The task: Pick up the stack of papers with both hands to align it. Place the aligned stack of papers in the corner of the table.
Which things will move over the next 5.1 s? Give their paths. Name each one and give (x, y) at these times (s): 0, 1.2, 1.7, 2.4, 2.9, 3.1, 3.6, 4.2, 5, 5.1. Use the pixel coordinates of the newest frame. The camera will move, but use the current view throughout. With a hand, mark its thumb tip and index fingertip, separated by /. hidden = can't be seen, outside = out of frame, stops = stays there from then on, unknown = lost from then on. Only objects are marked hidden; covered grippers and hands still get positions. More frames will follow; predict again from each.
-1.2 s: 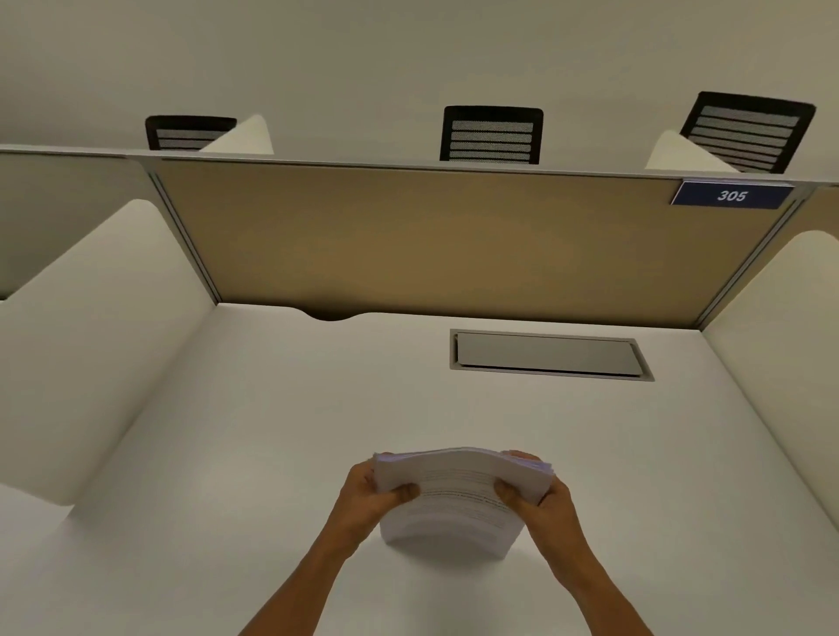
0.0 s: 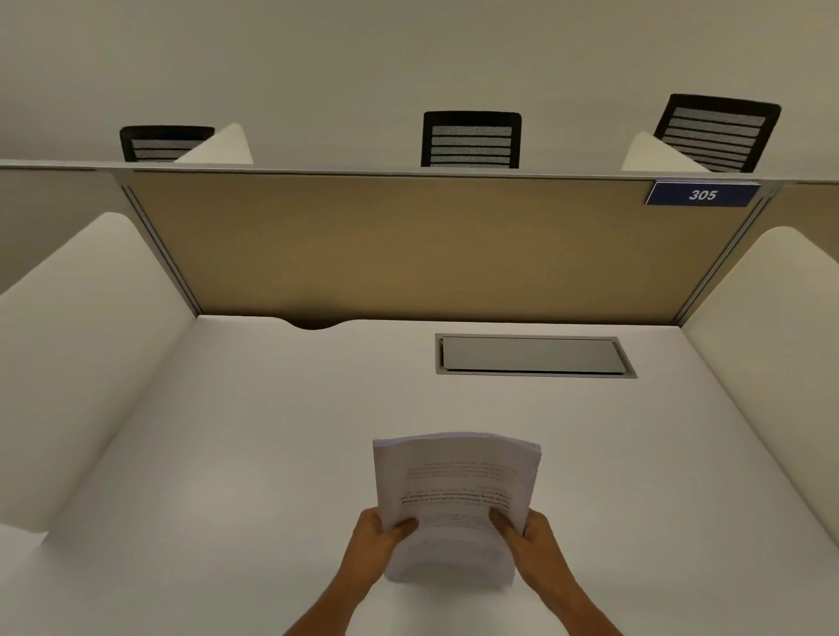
stack of printed white papers: (454, 505) (439, 523) (434, 517) (438, 514) (437, 514) (438, 505) (443, 524) (444, 520) (366, 455) (346, 444)
left hand: (416, 523)/(424, 507) (368, 497)/(376, 494) (363, 505)/(371, 494) (378, 530)/(378, 516) (382, 540)/(380, 518) (379, 532)/(382, 510) (382, 529)/(378, 518) (402, 499)/(400, 498) (324, 452)/(325, 456) (304, 447)/(304, 450)
right hand: (492, 515)/(483, 506) (517, 511)/(510, 508) (509, 501)/(495, 489) (501, 529)/(494, 522) (497, 529)/(495, 521) (502, 525)/(499, 519) (503, 508)/(503, 503) (478, 449)/(477, 446) (437, 432)/(432, 430) (409, 445)/(403, 444)

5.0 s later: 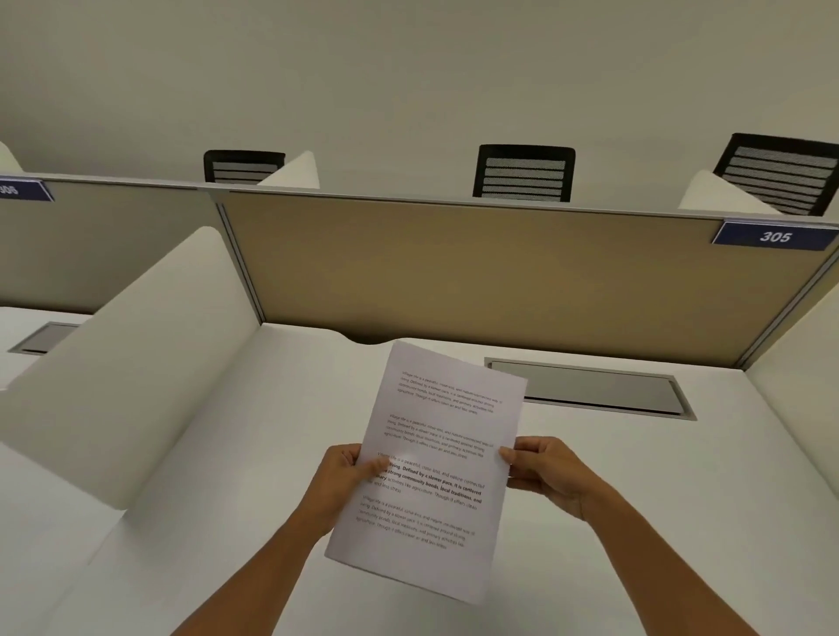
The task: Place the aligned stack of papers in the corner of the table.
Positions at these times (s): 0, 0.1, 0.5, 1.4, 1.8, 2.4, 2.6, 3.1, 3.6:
stack of printed white papers: (431, 468) (411, 456) (337, 416) (277, 390) (278, 385) (276, 385) (276, 385) (277, 385) (274, 374)
left hand: (395, 461)/(392, 465) (373, 454)/(371, 457) (302, 422)/(303, 424) (234, 411)/(231, 411) (236, 411)/(231, 410) (226, 409)/(220, 411) (226, 406)/(225, 407) (232, 404)/(225, 405) (236, 391)/(225, 389)
right hand: (501, 453)/(494, 451) (472, 463)/(465, 462) (386, 485)/(383, 486) (304, 424)/(305, 425) (303, 422)/(303, 423) (310, 425)/(308, 424) (305, 424)/(306, 423) (299, 423)/(301, 422) (293, 411)/(298, 414)

